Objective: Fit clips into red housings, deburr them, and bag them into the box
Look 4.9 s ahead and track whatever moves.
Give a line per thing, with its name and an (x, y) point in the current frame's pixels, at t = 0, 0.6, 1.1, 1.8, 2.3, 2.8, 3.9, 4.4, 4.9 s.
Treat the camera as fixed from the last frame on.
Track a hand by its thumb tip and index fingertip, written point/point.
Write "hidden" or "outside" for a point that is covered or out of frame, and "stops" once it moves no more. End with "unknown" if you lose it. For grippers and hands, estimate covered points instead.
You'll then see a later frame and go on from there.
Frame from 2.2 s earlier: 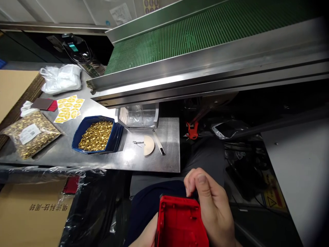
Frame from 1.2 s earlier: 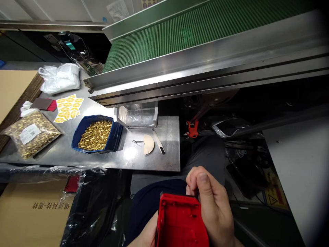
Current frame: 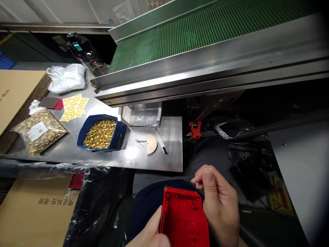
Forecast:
red plastic housing with black trim: (184, 220) (181, 217) (172, 216) (149, 180) (139, 172) (122, 175) (127, 195) (127, 201) hidden
small metal nail clipper: (141, 142) (141, 142) (141, 142) (141, 142) (141, 142) (135, 144) (167, 178) (170, 180) (170, 178)
left hand: (178, 213)/(189, 202) (164, 227)/(189, 204) (158, 203)/(188, 208) (137, 193)/(149, 162) (120, 174)/(137, 162) (102, 182)/(118, 167) (93, 213)/(129, 171) (95, 227)/(127, 174) unknown
right hand: (203, 173)/(195, 184) (192, 178)/(177, 183) (188, 175)/(179, 162) (169, 167)/(162, 172) (159, 140)/(160, 137) (132, 144)/(135, 141) (167, 186)/(165, 177) (170, 185)/(167, 179) (168, 182)/(165, 180)

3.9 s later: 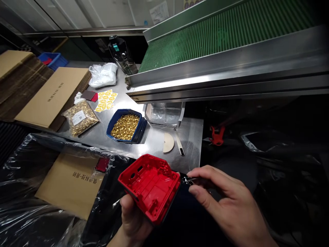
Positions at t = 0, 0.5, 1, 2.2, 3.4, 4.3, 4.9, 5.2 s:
red plastic housing with black trim: (150, 187) (149, 192) hidden (147, 184) (174, 221) (186, 236) (185, 232) (185, 235)
small metal nail clipper: (191, 180) (195, 183) (195, 181) (187, 178) (205, 188) (193, 207) (191, 203) (185, 206)
left hand: (123, 195)/(152, 165) (125, 208)/(149, 167) unknown
right hand: (192, 188)/(190, 179) (196, 189)/(194, 182) (192, 185)/(189, 182) (185, 181)/(182, 175) (186, 197)/(184, 194) (205, 220)/(190, 210) (206, 217)/(191, 205) (204, 221)/(186, 212)

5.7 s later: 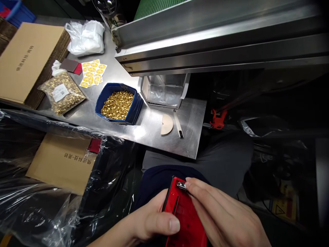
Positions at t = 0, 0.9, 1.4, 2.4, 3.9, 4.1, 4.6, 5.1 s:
red plastic housing with black trim: (184, 216) (186, 217) (183, 211) (185, 212) (142, 157) (143, 150) (158, 153) (143, 175)
small metal nail clipper: (184, 186) (203, 188) (184, 194) (183, 194) (149, 119) stops
left hand: (184, 226)/(208, 208) (181, 225)/(204, 211) outside/(191, 178) outside/(195, 180) (149, 156)/(141, 142) (149, 146)/(143, 138) (137, 153)/(153, 142) (134, 176)/(148, 155)
right hand: (201, 206)/(186, 191) (213, 196)/(207, 183) (194, 205)/(190, 193) (192, 207)/(185, 194) (150, 126)/(149, 124) (147, 163)/(147, 158) (173, 153)/(160, 156) (156, 121)/(162, 120)

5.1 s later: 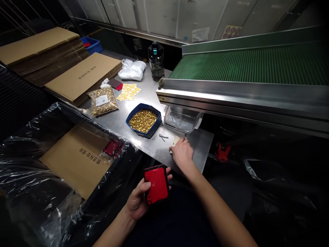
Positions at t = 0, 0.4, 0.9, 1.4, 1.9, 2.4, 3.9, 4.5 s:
red plastic housing with black trim: (156, 184) (152, 201) (162, 187) (169, 203) (166, 201) (171, 206) (173, 209) (174, 209)
beige half-round deburring pad: (173, 148) (186, 179) (192, 204) (177, 193) (166, 205) (191, 225) (184, 213) (180, 225)
left hand: (150, 182)/(162, 168) (143, 181)/(165, 187) (148, 178)/(167, 173) (156, 177)/(168, 184) (163, 187)/(171, 182) (172, 180)/(179, 182) (175, 179)/(182, 189) (177, 180)/(184, 190)
right hand: (172, 140)/(176, 141) (182, 181)/(179, 173) (188, 196)/(181, 184) (179, 196)/(174, 189) (177, 206)/(174, 202) (199, 230)/(194, 228) (186, 217)/(186, 220) (185, 219)/(187, 223)

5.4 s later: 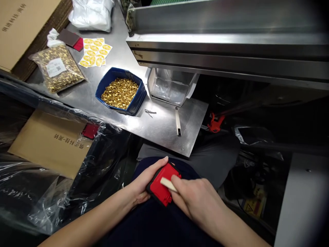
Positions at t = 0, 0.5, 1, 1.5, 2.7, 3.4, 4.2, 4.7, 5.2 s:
red plastic housing with black trim: (163, 183) (161, 187) (161, 189) (150, 187) (130, 175) (129, 174) (145, 177) (155, 167) (144, 164)
beige half-round deburring pad: (169, 184) (166, 194) (172, 189) (166, 132) (162, 127) stops
orange air blow gun: (215, 123) (215, 123) (215, 123) (215, 123) (166, 190) (161, 196) (182, 179) (213, 123) (215, 124)
left hand: (166, 158)/(175, 168) (163, 159)/(172, 170) (164, 160)/(173, 171) (144, 165)/(159, 161) (121, 170)/(134, 162) (133, 186)/(137, 163) (142, 191)/(149, 154) (145, 154)/(166, 153) (137, 152)/(157, 148)
right hand: (177, 192)/(179, 195) (171, 192)/(174, 195) (171, 194)/(172, 195) (171, 132)/(175, 125) (179, 192)/(175, 190) (176, 191)/(184, 195) (203, 185)/(198, 186) (216, 122)/(217, 119) unknown

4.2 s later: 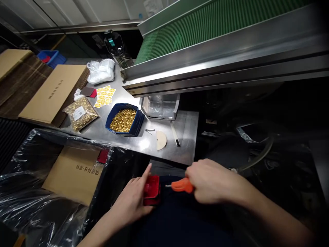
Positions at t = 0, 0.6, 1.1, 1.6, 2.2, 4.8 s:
red plastic housing with black trim: (151, 190) (156, 177) (147, 176) (152, 174) (167, 174) (209, 190)
orange air blow gun: (182, 185) (210, 127) stops
left hand: (150, 206)/(151, 166) (146, 166)/(165, 162) (141, 166)/(158, 160) (151, 191)/(153, 158) (143, 198)/(160, 152) (176, 170)/(181, 168)
right hand: (203, 188)/(200, 190) (212, 126)/(213, 123) unknown

